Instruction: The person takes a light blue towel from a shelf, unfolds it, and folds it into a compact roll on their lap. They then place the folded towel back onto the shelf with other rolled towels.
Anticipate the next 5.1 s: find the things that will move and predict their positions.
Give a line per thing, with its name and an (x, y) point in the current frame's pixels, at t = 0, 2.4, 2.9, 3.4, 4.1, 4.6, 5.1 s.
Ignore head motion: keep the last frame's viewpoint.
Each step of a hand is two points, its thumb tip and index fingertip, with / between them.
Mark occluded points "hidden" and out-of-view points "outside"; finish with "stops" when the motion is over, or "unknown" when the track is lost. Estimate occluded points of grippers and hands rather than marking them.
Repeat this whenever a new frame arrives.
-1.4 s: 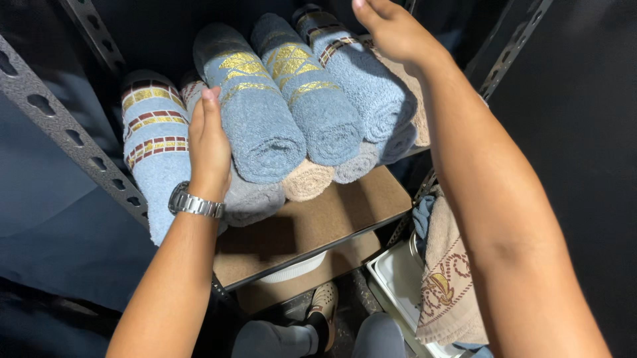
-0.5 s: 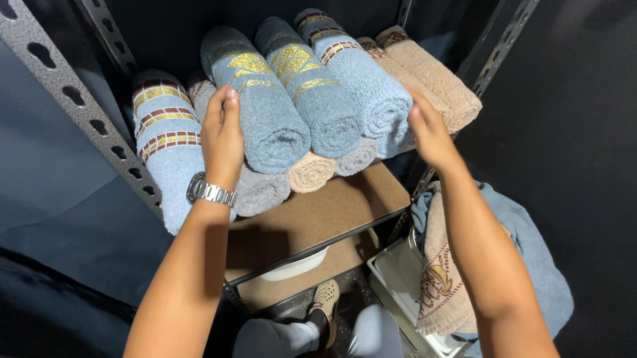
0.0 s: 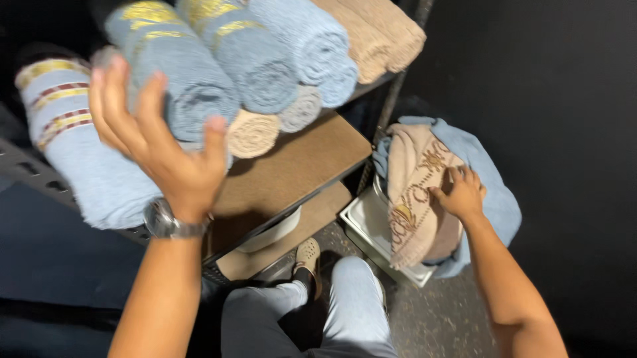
light blue towel with gold diamond band: (493, 189) (442, 238) (387, 307) (360, 315) (336, 333) (325, 330) (304, 332)
left hand: (225, 123)/(165, 78) (421, 242)/(409, 216) (384, 357)/outside outside (382, 323)/(377, 320) (338, 279)/(346, 285) (343, 307)/(345, 290)
right hand: (430, 192)/(449, 171) outside (395, 331)/(406, 324) (428, 334)/(430, 334) (401, 330)/(400, 319) (399, 332)/(411, 312) (367, 317)/(363, 307)

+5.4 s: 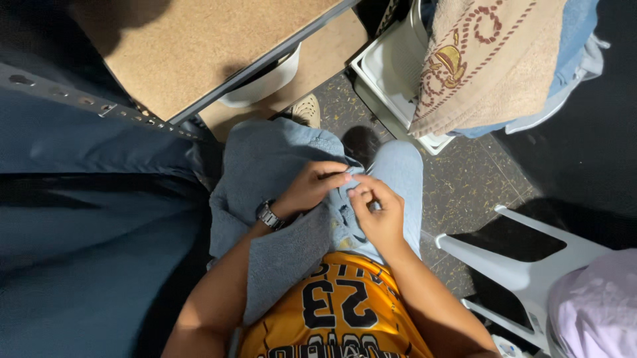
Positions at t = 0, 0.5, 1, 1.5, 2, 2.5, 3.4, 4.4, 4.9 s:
light blue towel with gold diamond band: (279, 204) (272, 200) (272, 198) (280, 198) (369, 203) (467, 193) (619, 182) outside outside
left hand: (346, 180)/(350, 176) (337, 171)/(339, 167) (356, 184)/(360, 179) (364, 189)/(370, 184) (389, 179)/(394, 168) (390, 130)/(398, 120) (311, 9)/(318, 13) (467, 228)/(512, 218) (436, 200)/(449, 177)
right hand: (351, 198)/(357, 181) (358, 193)/(366, 192) (362, 187)/(369, 186) (370, 192)/(364, 177) (497, 197)/(487, 184) outside outside unknown

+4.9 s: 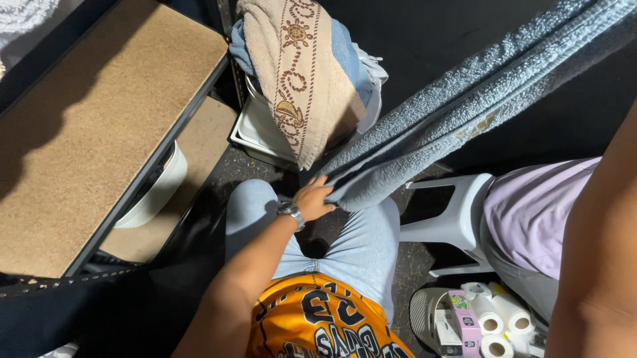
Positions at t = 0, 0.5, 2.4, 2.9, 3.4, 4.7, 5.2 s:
light blue towel with gold diamond band: (468, 109) (386, 134) (354, 124) (348, 137) (357, 259) (313, 211) (306, 193)
left hand: (338, 213)/(338, 192) (215, 112)/(201, 116) (129, 63)/(106, 36) (64, 103)/(48, 90) (183, 106)/(158, 91) (331, 133)/(341, 92) (308, 106)/(305, 83)

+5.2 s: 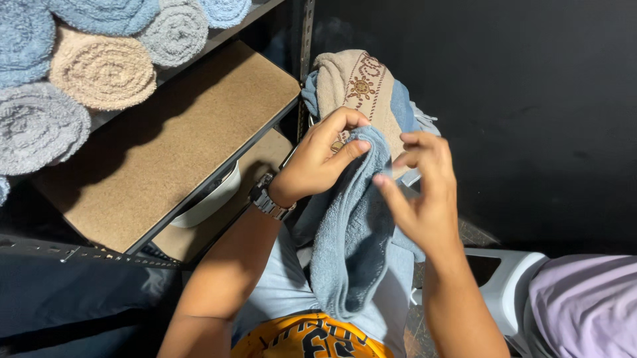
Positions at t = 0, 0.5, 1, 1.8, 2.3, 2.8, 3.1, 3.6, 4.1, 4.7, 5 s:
light blue towel with gold diamond band: (350, 224) (336, 198) (321, 189) (324, 198) (269, 240) (285, 260) (300, 246) (346, 186) (346, 200) (343, 174) (346, 177)
left hand: (368, 149)/(369, 131) (326, 121)/(325, 105) (269, 98)/(263, 85) (249, 95)/(251, 77) (261, 77)/(286, 99) (338, 119)/(366, 94) (316, 155)/(327, 137) (294, 211)/(282, 192) (269, 184)/(260, 182) (264, 132)/(258, 125) (250, 150)/(234, 122)
right hand: (375, 182)/(398, 173) (372, 277)/(374, 257) (424, 239)/(433, 234) (425, 247)/(431, 242) (290, 280)/(272, 260) (361, 172)/(360, 151) (385, 158)/(393, 149) (418, 141)/(430, 135) (448, 145)/(460, 138) (453, 139)/(453, 134) (475, 146)/(477, 140)

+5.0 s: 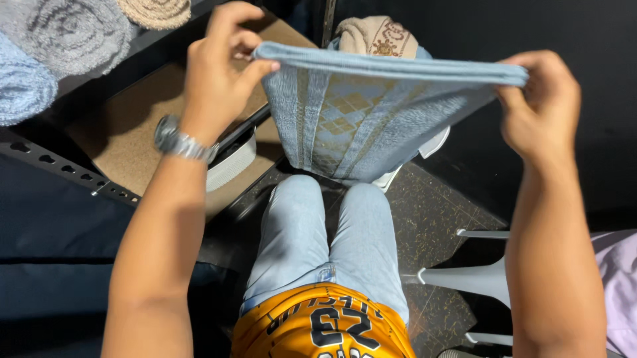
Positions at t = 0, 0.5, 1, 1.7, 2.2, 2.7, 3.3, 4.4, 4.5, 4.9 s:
light blue towel with gold diamond band: (368, 109) (327, 249) (326, 239) (329, 239) (328, 235) (328, 232) (328, 235) (331, 232) (329, 230) (328, 226)
left hand: (277, 72)/(265, 36) (252, 327)/(255, 317) (249, 306)/(253, 290) (260, 281)/(261, 281) (263, 287)/(264, 279) (263, 310)/(270, 289) (263, 308)/(269, 290) (266, 275)/(267, 271) (269, 275)/(272, 261) (296, 288)/(299, 270)
right hand: (499, 85)/(502, 77) (405, 332)/(401, 327) (412, 347)/(407, 324) (406, 308)/(410, 319) (397, 306)/(400, 297) (389, 322)/(389, 304) (399, 321)/(392, 304) (395, 295)/(398, 295) (399, 290)/(402, 280) (383, 291)/(375, 283)

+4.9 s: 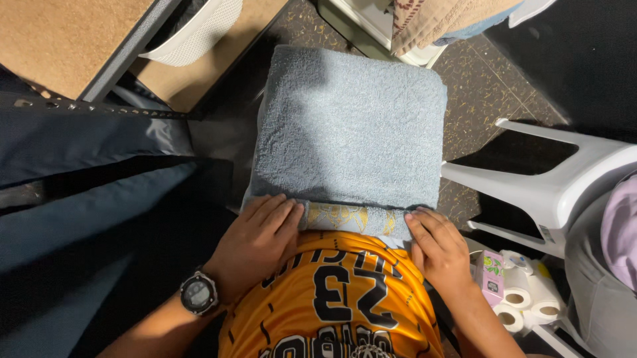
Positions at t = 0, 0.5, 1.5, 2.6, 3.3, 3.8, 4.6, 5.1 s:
light blue towel with gold diamond band: (350, 147) (351, 143) (353, 132) (354, 139) (356, 123) outside (326, 147) (330, 146)
left hand: (305, 236)/(307, 213) (297, 224)/(303, 203) (293, 179)/(294, 170) (324, 218)/(304, 169) (300, 163)/(303, 136) outside (285, 216)/(273, 174) (300, 219)/(279, 186)
right hand: (414, 235)/(405, 225) (399, 234)/(406, 213) (417, 196)/(417, 187) (386, 222)/(410, 182) (405, 183)/(416, 149) outside (377, 210)/(398, 172) (389, 213)/(399, 182)

